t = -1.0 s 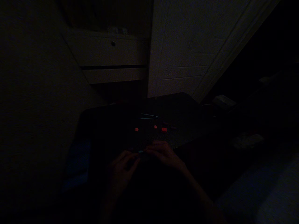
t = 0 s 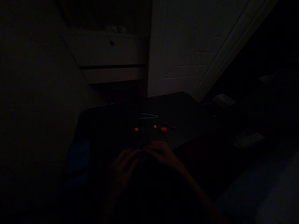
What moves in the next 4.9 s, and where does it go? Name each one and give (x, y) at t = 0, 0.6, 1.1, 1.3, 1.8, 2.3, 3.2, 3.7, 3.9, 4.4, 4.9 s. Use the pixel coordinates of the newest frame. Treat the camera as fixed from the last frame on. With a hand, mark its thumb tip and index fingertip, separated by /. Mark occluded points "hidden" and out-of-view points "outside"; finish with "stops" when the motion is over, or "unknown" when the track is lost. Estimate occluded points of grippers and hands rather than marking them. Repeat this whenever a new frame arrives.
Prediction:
small blue and red block assembly: (142, 150) (141, 148) (139, 156) (138, 158) (139, 159) (139, 159) (139, 161) (139, 161) (139, 159) (139, 157) (140, 161)
left hand: (137, 157)/(139, 151) (137, 158)/(140, 155) (135, 161)/(133, 159) (133, 161)/(134, 158) (137, 162)/(137, 154) (137, 162)/(138, 158) (137, 162)/(139, 158) (137, 161)/(138, 159) (134, 161)/(136, 156) (137, 161)/(138, 156) (138, 160)/(139, 157)
right hand: (144, 150)/(141, 151) (145, 148)/(141, 149) (144, 159)/(139, 158) (143, 163)/(138, 162) (144, 163)/(139, 162) (144, 162)/(141, 163) (143, 161)/(140, 163) (143, 161)/(140, 163) (144, 159)/(139, 160) (143, 158)/(139, 159) (144, 161)/(140, 163)

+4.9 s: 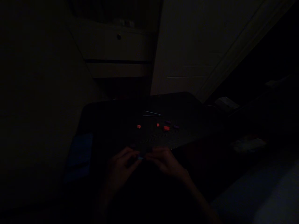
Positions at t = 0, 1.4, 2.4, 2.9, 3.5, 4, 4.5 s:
right hand: (147, 158)/(142, 160) (146, 158)/(142, 160) (147, 155)/(142, 156) (149, 153)/(144, 153) stops

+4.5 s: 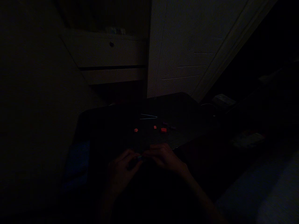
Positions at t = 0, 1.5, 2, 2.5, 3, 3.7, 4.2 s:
right hand: (147, 156)/(142, 158) (147, 156)/(143, 157) (149, 158)/(143, 160) (147, 156)/(143, 156) (147, 158)/(143, 159) (150, 161)/(144, 164) (149, 158)/(144, 160)

